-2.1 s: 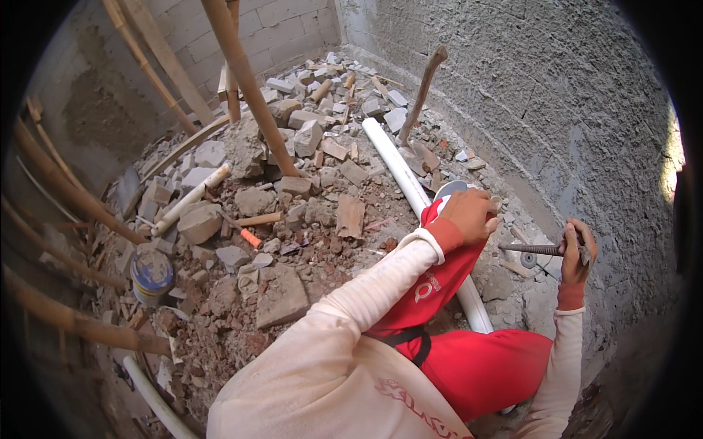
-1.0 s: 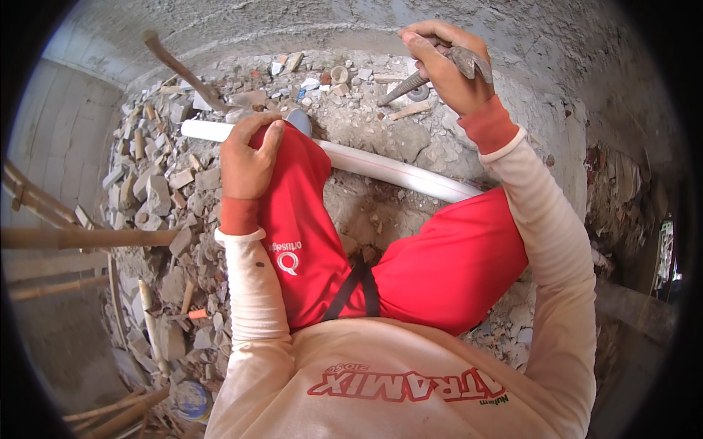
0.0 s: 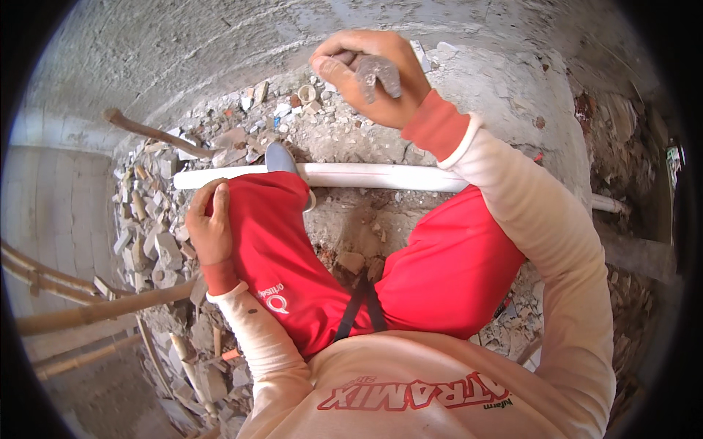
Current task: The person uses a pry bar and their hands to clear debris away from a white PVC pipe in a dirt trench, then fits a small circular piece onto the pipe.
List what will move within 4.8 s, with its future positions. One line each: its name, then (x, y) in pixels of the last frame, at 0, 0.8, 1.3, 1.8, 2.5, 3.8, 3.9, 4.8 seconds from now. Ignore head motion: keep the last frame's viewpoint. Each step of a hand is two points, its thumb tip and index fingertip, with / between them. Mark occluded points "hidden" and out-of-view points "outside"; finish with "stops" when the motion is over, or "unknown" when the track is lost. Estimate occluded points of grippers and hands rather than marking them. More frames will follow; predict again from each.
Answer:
steel rebar pry bar: (368, 68) (371, 106) (345, 110) (394, 96) (357, 79) (249, 173) (251, 155) (230, 119)
left hand: (221, 188)/(222, 184) (224, 181)/(219, 178) (161, 98)/(167, 112) (228, 61)/(219, 43) (300, 75)/(309, 68) (294, 129)/(299, 105) (291, 128)/(295, 104) (243, 95)/(249, 84)
right hand: (320, 65)/(323, 63) (281, 106)/(285, 102) (261, 126)/(266, 117) (315, 108)/(324, 94) (333, 58)/(340, 50) (250, 138)/(244, 115) (254, 135)/(247, 109) (366, 210)/(370, 196)

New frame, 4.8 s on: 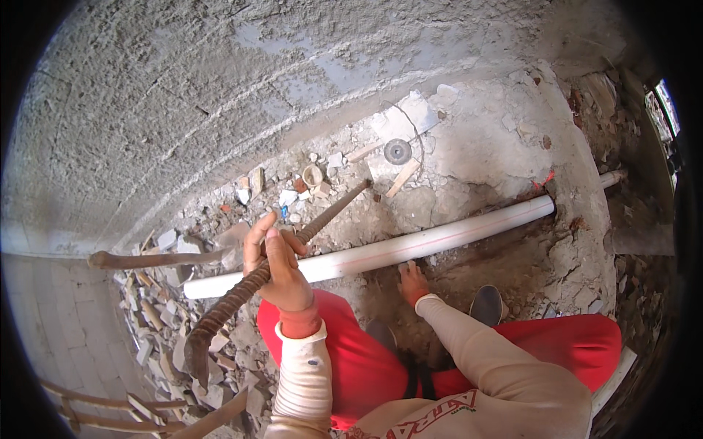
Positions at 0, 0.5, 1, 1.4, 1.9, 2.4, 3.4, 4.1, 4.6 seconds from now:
steel rebar pry bar: (267, 269) (277, 275) (304, 281) (302, 291) (288, 255) (263, 277) (257, 277) (265, 269) (273, 270)
small pale concrete chunk: hidden hidden (424, 250) (419, 214) (447, 195) (423, 201) (394, 169) (408, 194) (416, 220)
left hand: (272, 232)/(274, 214) (285, 236)/(286, 220) (313, 235)/(317, 220) (288, 244)/(287, 231) (276, 240)/(271, 227) (272, 240)/(270, 231) (268, 238)/(271, 230) (277, 233)/(279, 227) (288, 235)/(288, 225)
right hand: (402, 281)/(403, 266) (402, 280)/(407, 269) (431, 249)/(428, 255) (430, 218)/(427, 218) (452, 205)/(445, 195) (426, 206)/(430, 204) (392, 179)/(403, 165) (408, 204)/(414, 194) (417, 229)/(426, 218)

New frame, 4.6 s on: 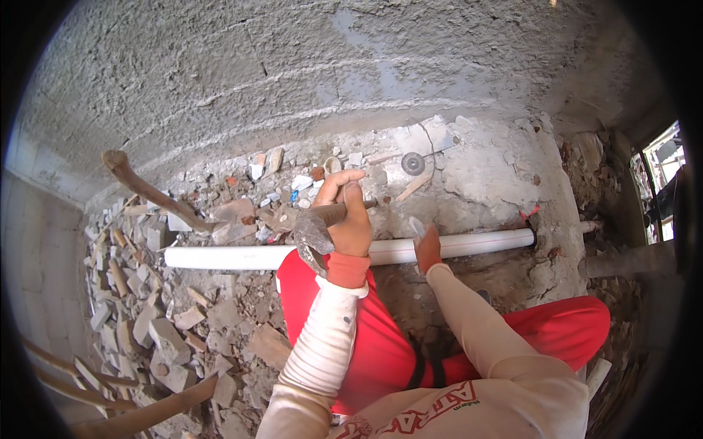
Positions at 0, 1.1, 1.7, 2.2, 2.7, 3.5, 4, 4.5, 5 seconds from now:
steel rebar pry bar: (327, 216) (329, 218) (368, 196) (314, 210) (339, 211) (325, 211) (311, 220) (340, 233) (453, 257)
small pale concrete chunk: (417, 227) (411, 213) (409, 234) (407, 251) (520, 224) hidden hidden hidden hidden
left hand: (353, 185)/(359, 174) (347, 182)/(352, 173) (360, 179)/(364, 170) (338, 183)/(342, 172) (352, 186)/(356, 176) (342, 186)/(347, 175) (333, 192)/(340, 182) (360, 207)/(370, 198) (458, 236)/(469, 222)
right hand: (417, 236)/(426, 227) (413, 221)/(421, 215) (432, 226)/(439, 222) (418, 256)/(428, 249) (523, 240)/(512, 228) (430, 190)/(428, 199) (534, 155)/(541, 162) (531, 256)/(528, 249) (522, 259)/(513, 247)

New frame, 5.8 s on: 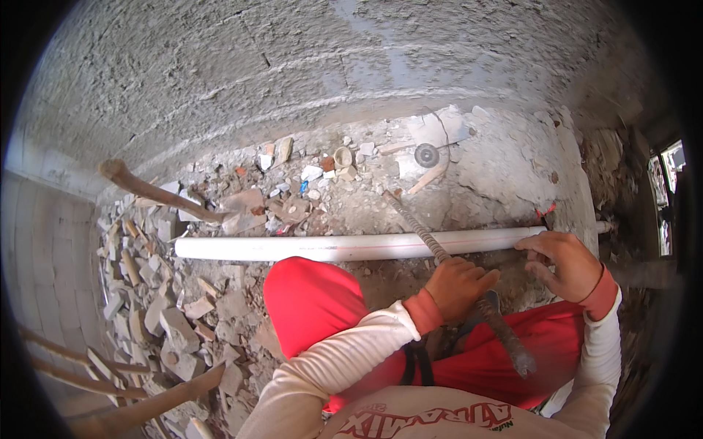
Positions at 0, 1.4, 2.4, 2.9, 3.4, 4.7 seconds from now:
steel rebar pry bar: (456, 274) (503, 283) (504, 285) (506, 287) (510, 294) (468, 292)
left hand: (483, 294)/(496, 274) (489, 277)/(495, 252) (492, 283)/(495, 267) (492, 287)/(495, 271) (494, 289)/(495, 275) (480, 293)/(498, 278)
right hand: (535, 269)/(526, 248) (550, 235)/(541, 233) (548, 237)/(539, 226) (547, 235)/(536, 221) (553, 236)/(541, 225) (568, 209)/(565, 205)

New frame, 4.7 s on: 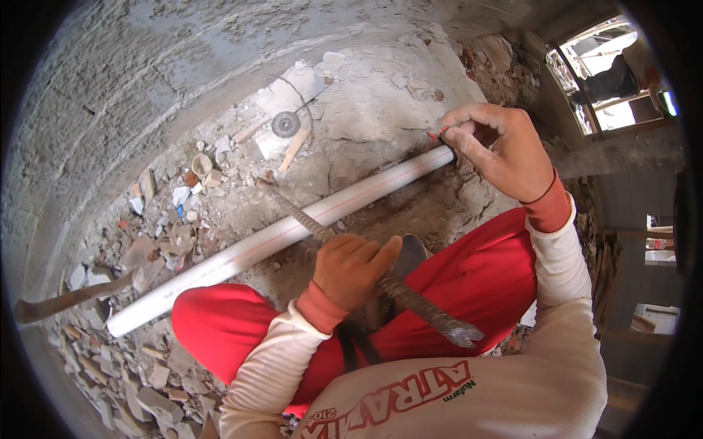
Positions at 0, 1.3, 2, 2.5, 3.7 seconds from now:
steel rebar pry bar: (368, 269) (349, 265) (352, 270) (351, 267) (181, 241)
left hand: (385, 262)/(397, 241) (369, 271)/(386, 250) (367, 271)/(390, 249) (370, 272)/(390, 250) (133, 238)/(125, 231)
right hand: (459, 135)/(454, 130) (441, 168)/(431, 147) (440, 219)/(416, 187) (442, 221)/(419, 187) (445, 226)/(421, 197)

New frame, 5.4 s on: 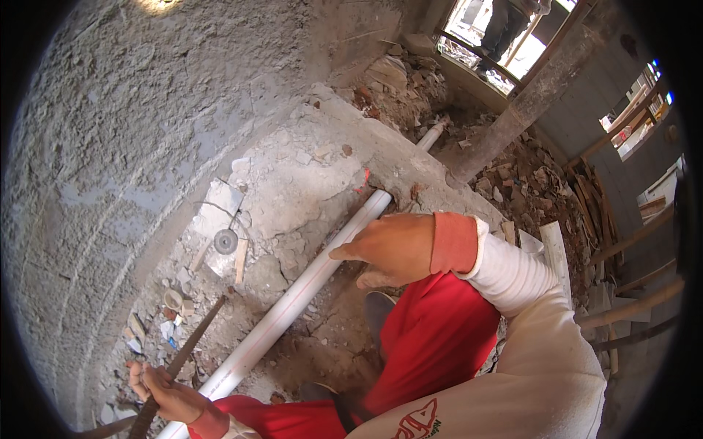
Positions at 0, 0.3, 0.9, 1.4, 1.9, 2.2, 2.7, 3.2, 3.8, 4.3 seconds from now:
steel rebar pry bar: (174, 368) (172, 368) (173, 369) (172, 370) (178, 363) (187, 351) (189, 350) (187, 353) (171, 377) (175, 391)
left hand: (142, 368)/(137, 364) (143, 368)/(138, 362) (143, 368)/(139, 362) (143, 368)/(140, 363) (153, 365)/(150, 359) (151, 368)/(152, 362) (153, 366)/(153, 359) (154, 361)/(153, 355) (164, 350)/(157, 347) (168, 351)/(161, 349)
right hand: (366, 285)/(341, 254) (365, 285)/(340, 255) (365, 284)/(339, 255) (365, 285)/(339, 256) (415, 214)/(421, 191) (361, 284)/(343, 255) (368, 270)/(347, 240) (374, 273)/(351, 242) (388, 271)/(364, 238) (388, 273)/(362, 237)

